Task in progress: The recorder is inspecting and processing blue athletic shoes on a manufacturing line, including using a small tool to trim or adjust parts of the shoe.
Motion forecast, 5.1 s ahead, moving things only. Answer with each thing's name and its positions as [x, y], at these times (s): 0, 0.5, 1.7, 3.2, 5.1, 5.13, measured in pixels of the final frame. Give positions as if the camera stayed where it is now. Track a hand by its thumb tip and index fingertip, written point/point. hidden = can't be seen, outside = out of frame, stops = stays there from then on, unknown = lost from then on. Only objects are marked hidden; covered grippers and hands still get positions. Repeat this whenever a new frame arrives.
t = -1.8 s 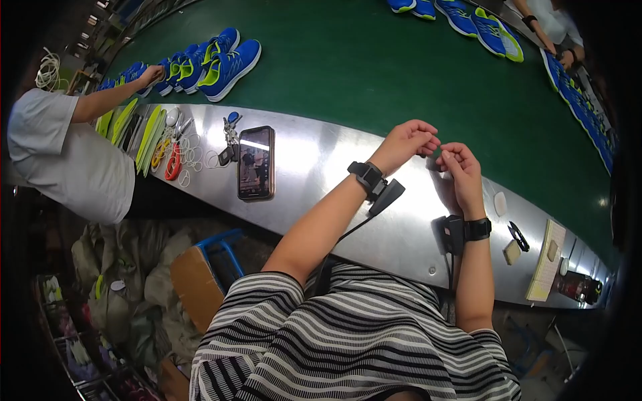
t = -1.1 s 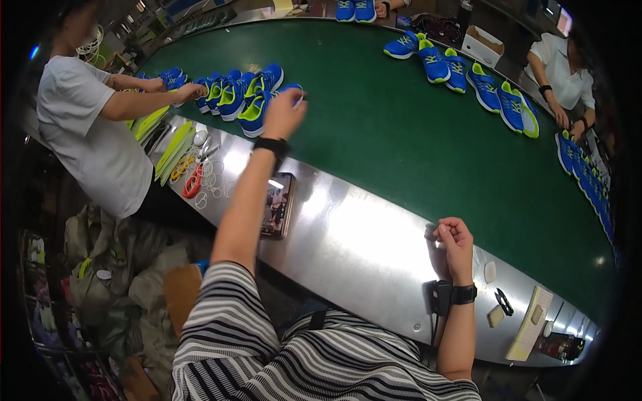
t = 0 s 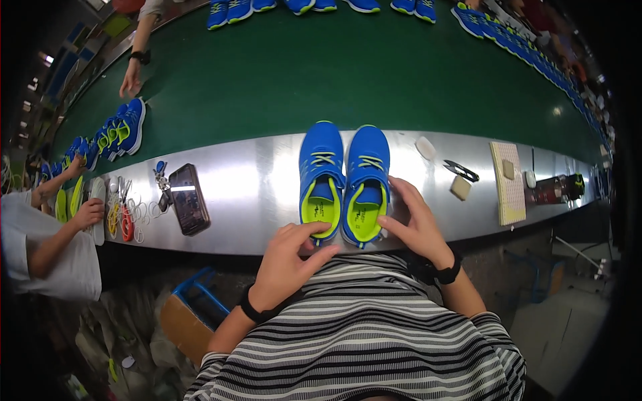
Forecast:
blue athletic shoe: [366, 183] [375, 180] [366, 163] [370, 235] [396, 257] [396, 257]
black thread snips: [461, 170] [461, 170] [461, 170] [461, 170] [415, 246] [415, 246]
left hand: [332, 249]/[326, 231] [303, 222]/[299, 188] [306, 188]/[282, 162] [384, 241]/[327, 151] [396, 254]/[411, 210] [396, 253]/[411, 210]
right hand: [380, 223]/[391, 178] [390, 209]/[389, 177] [379, 179]/[387, 137] [389, 266]/[383, 201] [443, 258]/[435, 240] [443, 258]/[436, 239]

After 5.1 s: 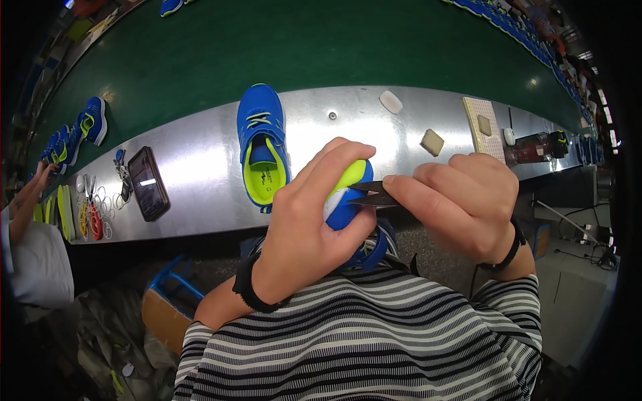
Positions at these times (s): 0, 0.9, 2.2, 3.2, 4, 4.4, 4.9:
blue athletic shoe: [359, 211] [356, 214] [348, 135] [318, 120] [415, 128] outside outside
blue athletic shoe: [262, 146] [262, 146] [262, 146] [269, 129] [437, 89] outside outside
black thread snips: [379, 193] [384, 194] [446, 147] stops
left hand: [360, 207]/[370, 151] [360, 205]/[370, 151] [332, 54]/[327, 20] [242, 158]/[245, 146] [255, 175]/[255, 173] [254, 172]/[255, 170] [265, 169]/[262, 165]
right hand: [417, 208]/[404, 182] [419, 204]/[408, 180] [443, 133]/[448, 113] [312, 159]/[290, 151] [443, 92]/[451, 89] outside [313, 98]/[307, 95]

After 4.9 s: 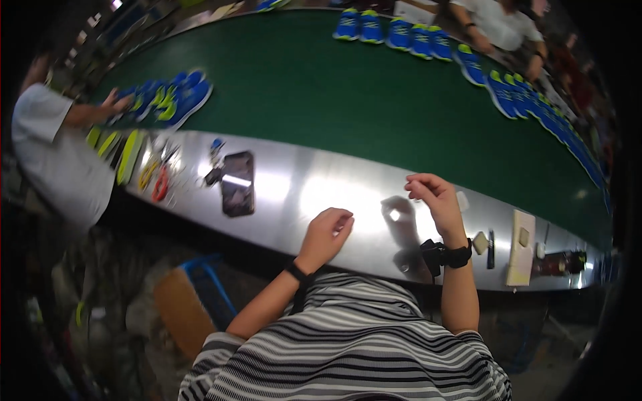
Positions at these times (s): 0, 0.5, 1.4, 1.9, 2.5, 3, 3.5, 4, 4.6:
blue athletic shoe: [188, 103] [188, 103] [188, 103] [188, 103] [188, 103] [218, 106] [241, 105] [438, 235] [440, 223]
blue athletic shoe: [178, 91] [178, 91] [178, 91] [178, 91] [178, 91] [212, 83] [230, 86] [412, 221] [389, 210]
left hand: [351, 221]/[350, 217] [471, 326]/[458, 326] [467, 323]/[463, 329] [478, 299]/[469, 312] [445, 254]/[441, 251] [192, 104]/[192, 93] [221, 100]/[216, 94] [375, 267]/[373, 244] [360, 243]/[367, 217]
right hand: [414, 183]/[408, 178] [410, 92]/[404, 90] [409, 101]/[406, 98] [426, 107]/[423, 108] [433, 143]/[426, 140] [422, 249]/[427, 216] [419, 248]/[427, 218] [419, 256]/[448, 220] [432, 246]/[432, 224]

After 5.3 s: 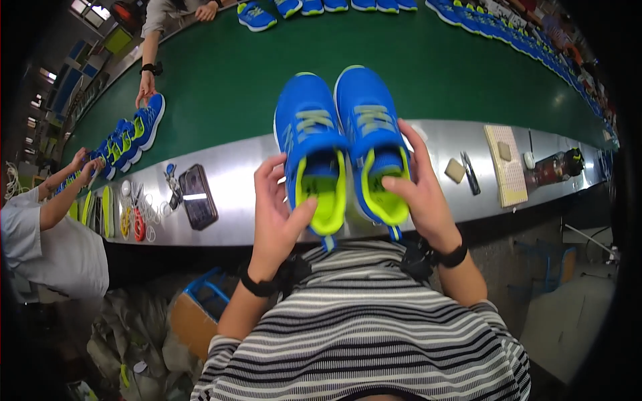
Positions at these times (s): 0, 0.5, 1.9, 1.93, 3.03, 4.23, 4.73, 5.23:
blue athletic shoe: [371, 143] [364, 142] [305, 162] [302, 164] [254, 17] stops
blue athletic shoe: [312, 152] [312, 151] [274, 198] [274, 201] [229, 28] stops
left hand: [316, 198]/[283, 156] [324, 193]/[288, 156] [330, 243]/[351, 197] [330, 246]/[356, 198] outside [332, 129]/[334, 125] [337, 132]/[338, 126] [334, 134]/[335, 132]
right hand: [389, 180]/[399, 126] [374, 177]/[389, 124] [356, 194]/[343, 135] [352, 196]/[334, 139] [362, 189]/[360, 172] [340, 121]/[337, 118] [344, 118]/[341, 114] [345, 118]/[341, 115]

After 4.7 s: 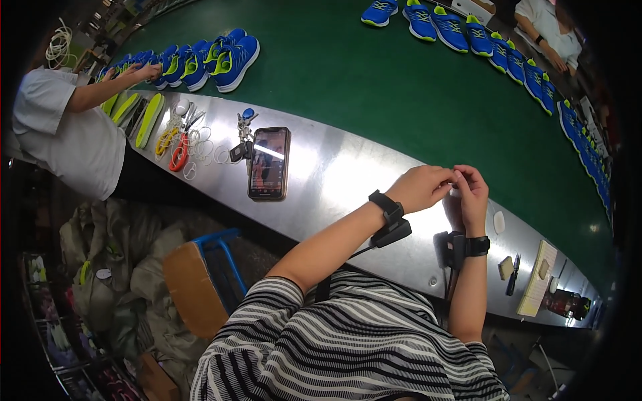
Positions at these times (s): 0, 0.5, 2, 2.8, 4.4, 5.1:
blue athletic shoe: hidden hidden hidden [191, 105] [191, 105] [241, 66]
left hand: [451, 188]/[453, 181] [445, 186]/[445, 182] [488, 124]/[489, 118] [494, 146]/[495, 141] [491, 131]/[491, 126] [247, 65]/[239, 48]
right hand: [458, 173]/[455, 167] [459, 174]/[455, 168] [431, 209]/[415, 203] [446, 206]/[430, 194] [429, 199]/[417, 194] [450, 240]/[455, 222]

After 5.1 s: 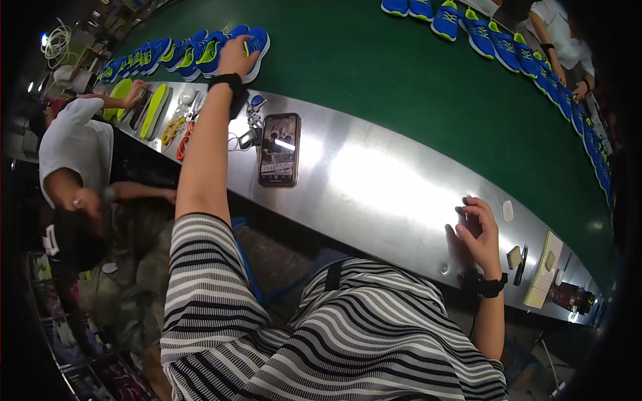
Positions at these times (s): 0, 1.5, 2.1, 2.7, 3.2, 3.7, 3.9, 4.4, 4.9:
blue athletic shoe: [253, 52] [475, 235] [482, 233] [519, 230] [491, 207] [462, 200] [469, 194] [368, 79] outside
blue athletic shoe: [223, 48] [445, 223] [437, 207] [462, 197] [444, 190] [426, 194] [429, 191] [329, 79] outside
left hand: [258, 52]/[249, 36] [405, 227]/[399, 187] [397, 230]/[409, 206] [403, 238]/[424, 198] [426, 196]/[409, 158] [439, 220]/[447, 220] [444, 204]/[449, 203] [358, 50]/[341, 48] outside/[427, 1]
right hand: [461, 228]/[465, 209] [460, 246]/[484, 219] [458, 252]/[463, 222] [477, 262]/[517, 239] [492, 207]/[488, 181] [477, 212]/[473, 195] [491, 216]/[482, 201] [469, 225]/[470, 217] [464, 219]/[463, 216]

